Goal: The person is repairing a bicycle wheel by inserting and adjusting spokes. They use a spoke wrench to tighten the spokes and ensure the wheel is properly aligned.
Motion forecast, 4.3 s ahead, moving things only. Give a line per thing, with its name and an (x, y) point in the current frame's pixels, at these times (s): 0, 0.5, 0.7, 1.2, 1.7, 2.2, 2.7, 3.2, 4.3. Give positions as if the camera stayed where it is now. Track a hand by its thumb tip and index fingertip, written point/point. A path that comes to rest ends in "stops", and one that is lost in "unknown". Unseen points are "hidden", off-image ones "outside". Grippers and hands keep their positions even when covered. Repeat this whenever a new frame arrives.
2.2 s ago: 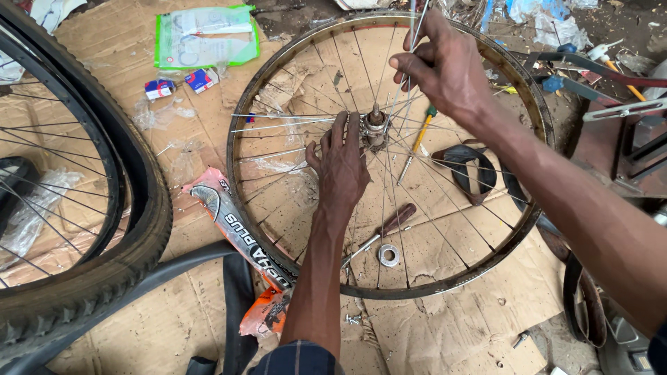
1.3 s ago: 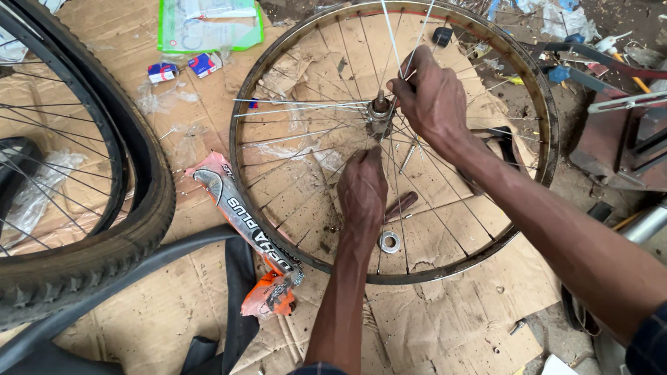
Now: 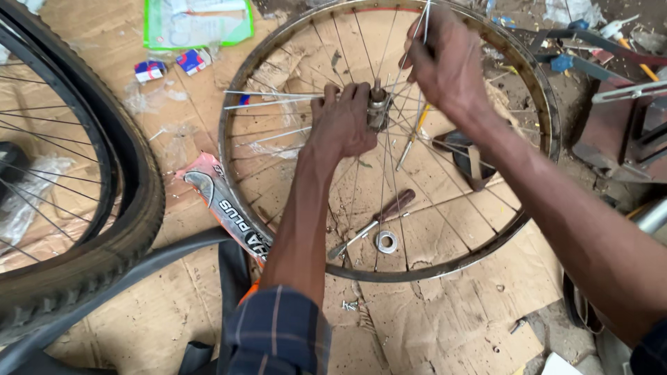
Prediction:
bare metal bicycle wheel: (388, 138) (379, 140) (395, 143) (404, 152) (406, 157) (400, 157) (392, 152) (395, 155) (397, 154)
silver spoke: (407, 54) (424, 59) (418, 55) (425, 59) (422, 66) (414, 86) (426, 96) (428, 91) (420, 97)
silver spoke: (425, 36) (448, 48) (436, 49) (442, 50) (445, 56) (431, 64) (453, 91) (444, 102) (447, 107)
left hand: (362, 141)/(362, 93) (372, 137)/(370, 101) (377, 141)/(375, 105) (384, 139)/(389, 105) (384, 172)/(394, 141) (383, 190)/(392, 151) (394, 184)/(392, 150) (381, 176)/(390, 153) (378, 173)/(383, 151)
right hand: (413, 45)/(414, 47) (421, 62)/(426, 60) (426, 60)/(426, 58) (427, 67)/(427, 69) (420, 76)/(423, 71) (413, 82)/(418, 81) (421, 96)/(425, 98) (422, 100)/(426, 96) (419, 96)/(425, 92)

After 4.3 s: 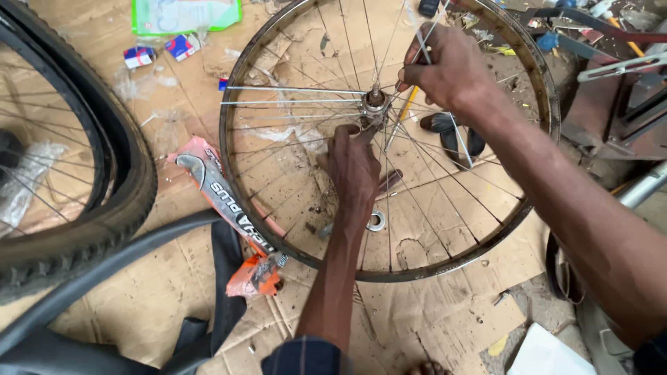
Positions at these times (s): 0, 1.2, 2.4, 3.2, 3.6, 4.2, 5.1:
bare metal bicycle wheel: (388, 131) (383, 130) (393, 129) (366, 105) (409, 61) (395, 43) (413, 63)
silver spoke: (410, 71) (413, 79) (404, 75) hidden hidden hidden (430, 134)
silver spoke: (437, 81) (437, 85) (437, 54) outside (580, 7) (495, 68) (518, 168)
left hand: (368, 151)/(373, 128) (381, 149)/(346, 126) (360, 110)/(338, 112) (339, 43)/(358, 51) outside outside outside
right hand: (409, 70)/(415, 66) (412, 82)/(418, 78) (408, 59)/(407, 58) outside (511, 30)/(524, 3) (486, 103)/(485, 81) (472, 105)/(451, 108)

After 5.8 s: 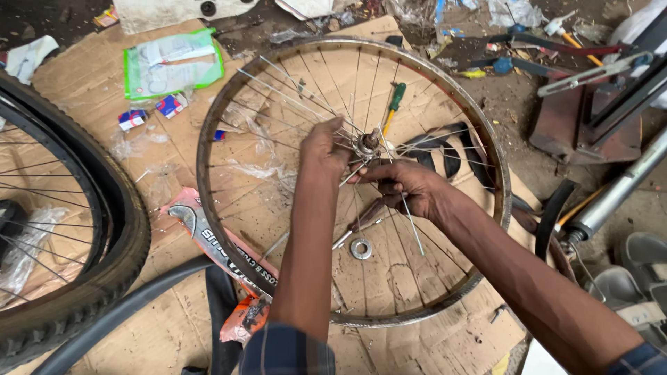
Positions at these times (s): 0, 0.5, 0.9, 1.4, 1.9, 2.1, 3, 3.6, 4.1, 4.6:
silver spoke: (347, 179) (351, 172) (308, 180) (256, 189) (256, 185) (256, 189) (254, 191) (252, 196) hidden hidden
silver spoke: (404, 200) (396, 202) (402, 196) (444, 168) (425, 64) (392, 62) (334, 114) (323, 114) (333, 102) hidden
left hand: (337, 118)/(337, 119) (356, 186)/(339, 167) (324, 188)/(338, 151) (319, 163)/(332, 149) (307, 171)/(329, 144) (309, 175)/(328, 146) (311, 172)/(326, 145) (310, 178)/(325, 145) (308, 176)/(325, 145) (301, 173)/(289, 164)
right hand: (365, 174)/(356, 175) (366, 180)/(354, 174) (375, 178)/(364, 176) (436, 143)/(427, 147) (420, 64)/(423, 55) (393, 58)/(396, 49) (333, 122)/(343, 121) (338, 126)/(342, 121) (337, 120)/(340, 112) (454, 118)/(477, 92)

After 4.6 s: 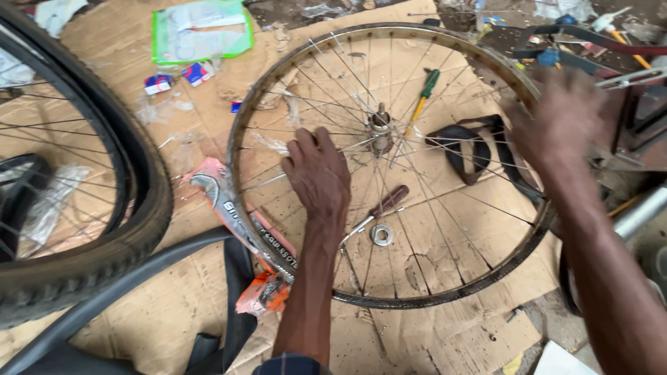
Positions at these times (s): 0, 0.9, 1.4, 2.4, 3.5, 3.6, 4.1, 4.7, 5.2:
bare metal bicycle wheel: (390, 165) (388, 161) (394, 153) (439, 128) (391, 171) (395, 170) (389, 170) (396, 165) (395, 165)
left hand: (331, 153)/(320, 143) (338, 132)/(341, 131) (349, 111)/(364, 97) (346, 106)/(375, 74) (336, 124)/(342, 123) (353, 142)/(352, 134) (420, 201)/(411, 175) (416, 199)/(415, 171) (411, 193)/(397, 168)
right hand: (499, 109)/(527, 83) (533, 152)/(552, 123) (575, 154)/(574, 133) (512, 174)/(516, 147) (458, 231)/(442, 213) (454, 234)/(441, 214) (494, 224)/(482, 215) (584, 162)/(580, 157) (639, 126)/(656, 121)

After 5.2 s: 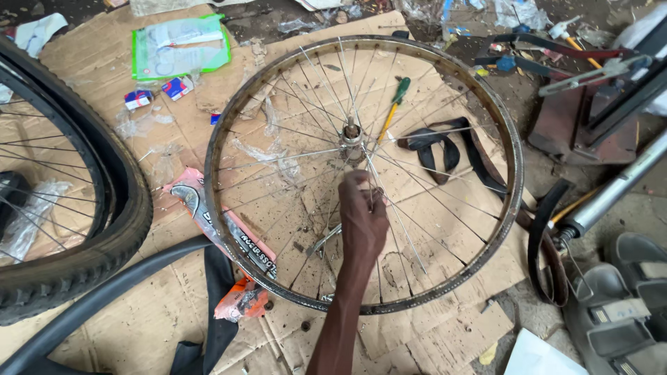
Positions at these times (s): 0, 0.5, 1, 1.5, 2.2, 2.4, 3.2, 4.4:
bare metal bicycle wheel: (364, 173) (364, 175) (364, 177) (360, 177) (370, 176) (367, 180) (335, 150) (335, 150)
orange and gray spoke packet: (219, 231) (219, 231) (219, 231) (219, 231) (219, 231) (219, 231) (219, 231) (180, 247)
left hand: (381, 199)/(366, 176) (383, 180)/(375, 160) (330, 175)/(337, 156) (353, 196)/(346, 186) (345, 205)/(334, 196) (340, 195)/(327, 188) (210, 194)/(216, 191) (207, 257)/(179, 254)
right hand: (582, 130)/(597, 126) (522, 171)/(508, 186) (527, 217)/(512, 213) (491, 236)/(492, 220) (480, 255)/(479, 250) (473, 259)/(466, 260) (413, 285)/(410, 281) (287, 352)/(295, 342)

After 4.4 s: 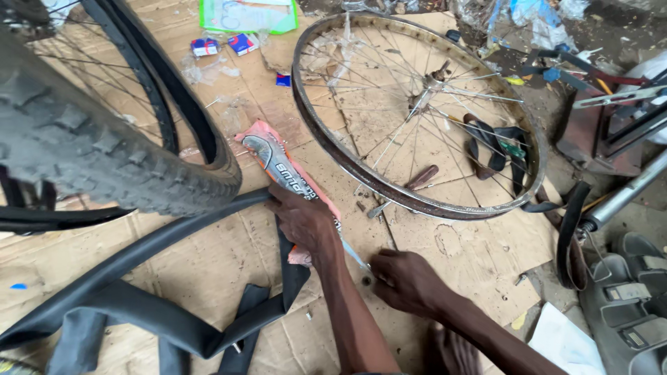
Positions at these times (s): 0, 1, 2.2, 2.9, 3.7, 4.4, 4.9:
bare metal bicycle wheel: (419, 115) (419, 115) (419, 115) (419, 115) (428, 115) (421, 115) (438, 113)
orange and gray spoke packet: (290, 182) (290, 182) (143, 121) (194, 89) (175, 103) stops
pair of new silver spokes: (356, 256) (465, 303) (401, 256) (397, 233) (415, 252) stops
black rubber rim strip: (500, 154) (500, 154) (500, 154) (500, 154) (500, 154) (500, 154) (487, 177)
left hand: (304, 198)/(281, 191) (310, 194)/(289, 187) (145, 116)/(122, 100) (196, 122)/(182, 116) (425, 107)/(422, 76) (392, 84)/(392, 74) (472, 92)/(446, 91)
right hand: (380, 286)/(388, 277) (500, 320)/(493, 312) (432, 299)/(431, 293) (450, 258)/(441, 255) (524, 227)/(522, 222) (561, 139)/(544, 149) (520, 177)/(527, 163)

